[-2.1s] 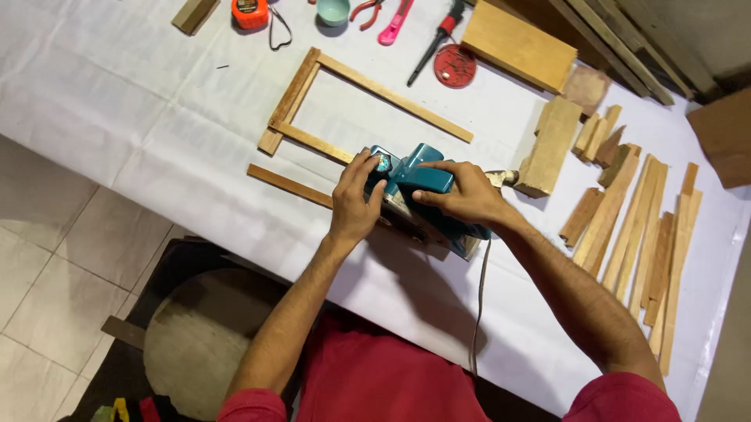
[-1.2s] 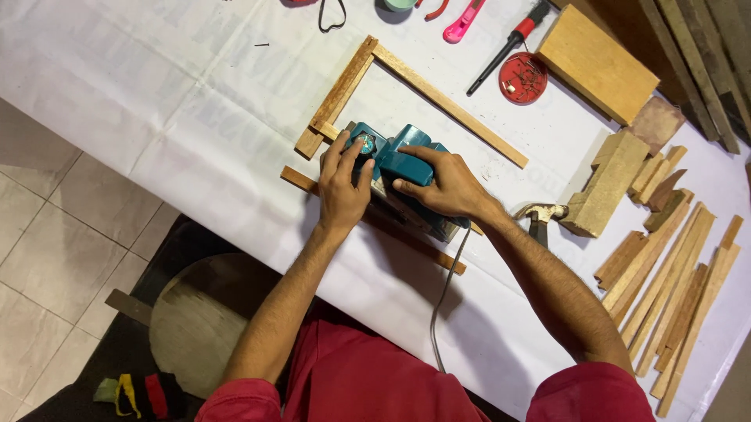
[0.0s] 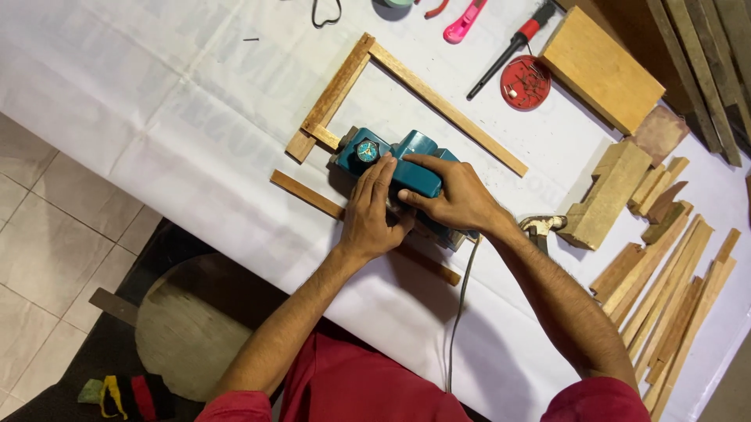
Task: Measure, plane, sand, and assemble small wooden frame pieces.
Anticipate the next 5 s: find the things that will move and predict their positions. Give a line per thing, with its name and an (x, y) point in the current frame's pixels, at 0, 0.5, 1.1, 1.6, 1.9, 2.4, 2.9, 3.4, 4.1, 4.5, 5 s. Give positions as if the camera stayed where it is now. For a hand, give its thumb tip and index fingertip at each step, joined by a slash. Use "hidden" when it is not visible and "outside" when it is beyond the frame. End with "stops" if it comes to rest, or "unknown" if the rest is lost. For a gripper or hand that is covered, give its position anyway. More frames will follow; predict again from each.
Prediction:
teal electric planer: (407, 185) (398, 196) (458, 239) (415, 185) (398, 179) (452, 221) (473, 228) (414, 172) (411, 191) (466, 239) (522, 263)
left hand: (407, 213)/(391, 158) (395, 219)/(380, 167) (445, 259)/(443, 207) (413, 203)/(398, 157) (401, 195)/(383, 148) (437, 242)/(436, 188) (457, 252)/(457, 199) (417, 195)/(400, 144) (405, 206)/(394, 156) (438, 251)/(452, 195) (513, 255)/(537, 221)
right hand: (403, 198)/(407, 161) (393, 205)/(399, 169) (452, 249)/(460, 211) (409, 198)/(413, 161) (393, 190)/(397, 153) (446, 229)/(451, 193) (467, 240)/(471, 202) (409, 183)/(412, 146) (403, 202)/(408, 164) (457, 243)/(466, 207) (519, 265)/(542, 233)

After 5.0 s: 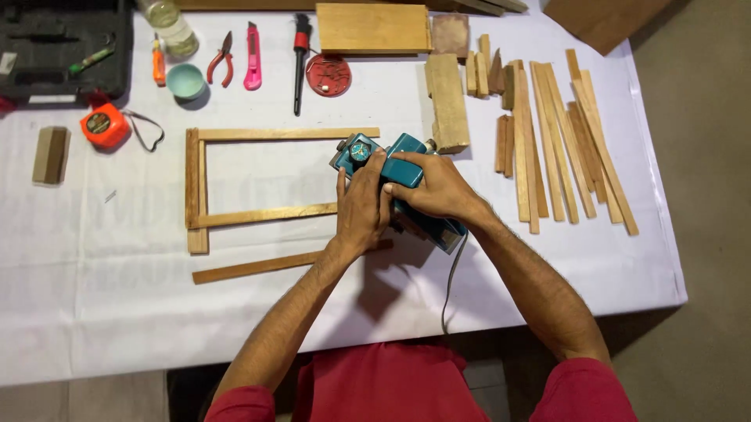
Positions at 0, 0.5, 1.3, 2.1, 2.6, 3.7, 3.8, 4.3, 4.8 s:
teal electric planer: (400, 188) (446, 217) (558, 255) (547, 251) stops
left hand: (388, 187)/(381, 153) (437, 207)/(449, 178) (540, 263)/(536, 226) (505, 244)/(498, 224) (372, 221)/(365, 204) (304, 211)/(291, 199) (307, 211)/(290, 206) (302, 211)/(287, 209) (269, 214)/(272, 205)
right hand: (389, 191)/(395, 158) (439, 210)/(458, 187) (566, 277)/(550, 242) (541, 233)/(539, 207) (408, 211)/(406, 195) (331, 200)/(344, 180) (330, 205)/(345, 182) (340, 208)/(350, 194) (337, 212)/(353, 196)

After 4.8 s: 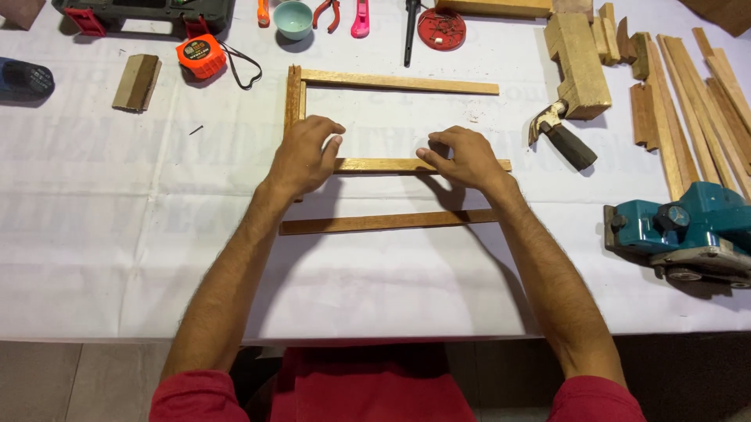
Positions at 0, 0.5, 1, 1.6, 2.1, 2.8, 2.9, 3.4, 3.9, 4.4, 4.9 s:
dark brown wooden strip: (391, 222) (391, 222) (391, 222) (391, 222) (375, 210) (393, 173) (387, 156) (324, 151) (353, 210) (361, 212) (361, 212)
left hand: (341, 143)/(342, 138) (286, 167)/(283, 149) (287, 167)/(280, 155) (287, 171)/(281, 158) (345, 198)/(335, 177) (372, 184)/(364, 169) (368, 168)/(350, 154) (291, 141)/(266, 149) (302, 224)/(290, 207) (286, 163)/(283, 147) (291, 164)/(288, 157)
right hand: (418, 154)/(432, 144) (351, 165)/(344, 148) (347, 169)/(337, 157) (346, 171)/(337, 159) (413, 198)/(410, 180) (445, 188)/(443, 172) (449, 174)/(446, 159) (396, 149)/(386, 149) (400, 213)/(398, 206) (391, 162)/(391, 153) (372, 172)/(367, 159)

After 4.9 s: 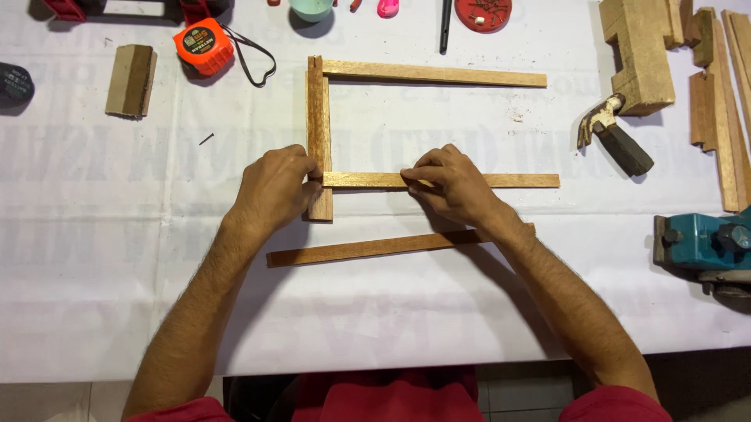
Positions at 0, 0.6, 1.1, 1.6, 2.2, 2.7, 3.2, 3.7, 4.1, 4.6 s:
teal electric planer: (711, 252) (711, 252) (745, 252) (746, 258) outside (738, 282) (559, 181) (506, 157) (466, 154) (410, 141)
left hand: (318, 188)/(314, 180) (529, 164)/(520, 141) (743, 267)/outside outside outside (738, 334)/outside (526, 252)/(576, 163) (509, 253)/(520, 183) (478, 244)/(480, 175) (424, 235)/(411, 171)
right hand: (410, 194)/(404, 178) (617, 183)/(629, 159) outside outside outside outside (606, 200)/(603, 153) (545, 168)/(545, 133) (503, 159)/(501, 128) (435, 148)/(432, 117)

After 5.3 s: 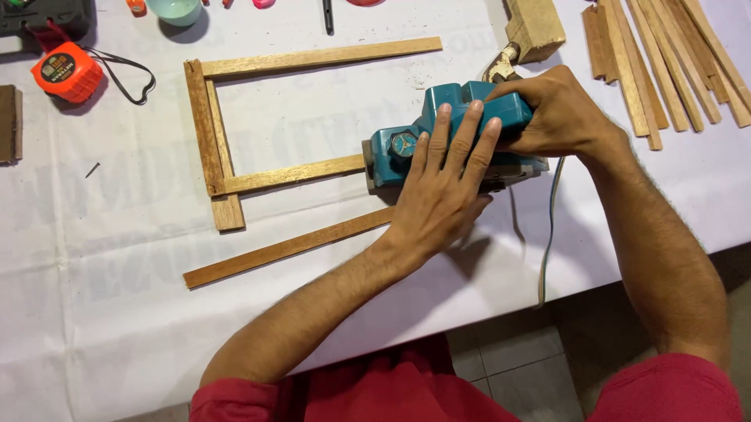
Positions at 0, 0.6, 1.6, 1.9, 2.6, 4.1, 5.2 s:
teal electric planer: (458, 138) (417, 143) (405, 151) (496, 147) (619, 195) (621, 186) (621, 186)
left hand: (489, 195)/(496, 124) (430, 178)/(441, 125) (398, 187)/(414, 145) (479, 172)/(538, 124) (603, 174)/(654, 154) (604, 188)/(641, 144) (207, 197)/(188, 161)
right hand: (491, 139)/(490, 103) (447, 138)/(444, 106) (433, 148)/(426, 115) (533, 150)/(550, 112) (676, 179)/(690, 178) (713, 170)/outside (273, 187)/(262, 165)

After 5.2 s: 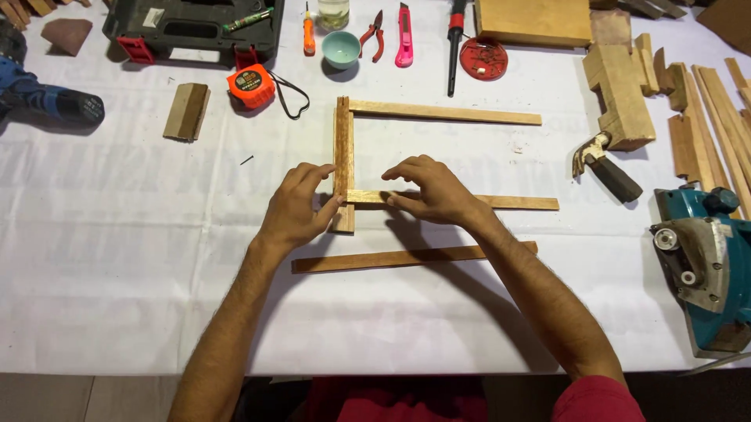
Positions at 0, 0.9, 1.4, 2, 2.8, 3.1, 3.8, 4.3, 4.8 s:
dark brown wooden strip: (415, 257) (415, 257) (415, 257) (402, 247) (445, 154) (439, 149) (351, 194) (327, 212) (378, 174)
left hand: (338, 199)/(332, 168) (347, 203)/(341, 188) (337, 208)/(323, 194) (324, 253)/(317, 247) (384, 91)/(385, 100) (370, 90)/(370, 97) (223, 179)/(217, 161) (225, 183)/(208, 167) (347, 133)/(317, 92)
right hand: (391, 199)/(385, 181) (386, 201)/(384, 187) (388, 198)/(386, 183) (410, 253)/(408, 242) (476, 164)/(461, 178) (468, 162)/(456, 163) (355, 215)/(357, 193) (322, 233)/(330, 210) (367, 197)/(390, 174)

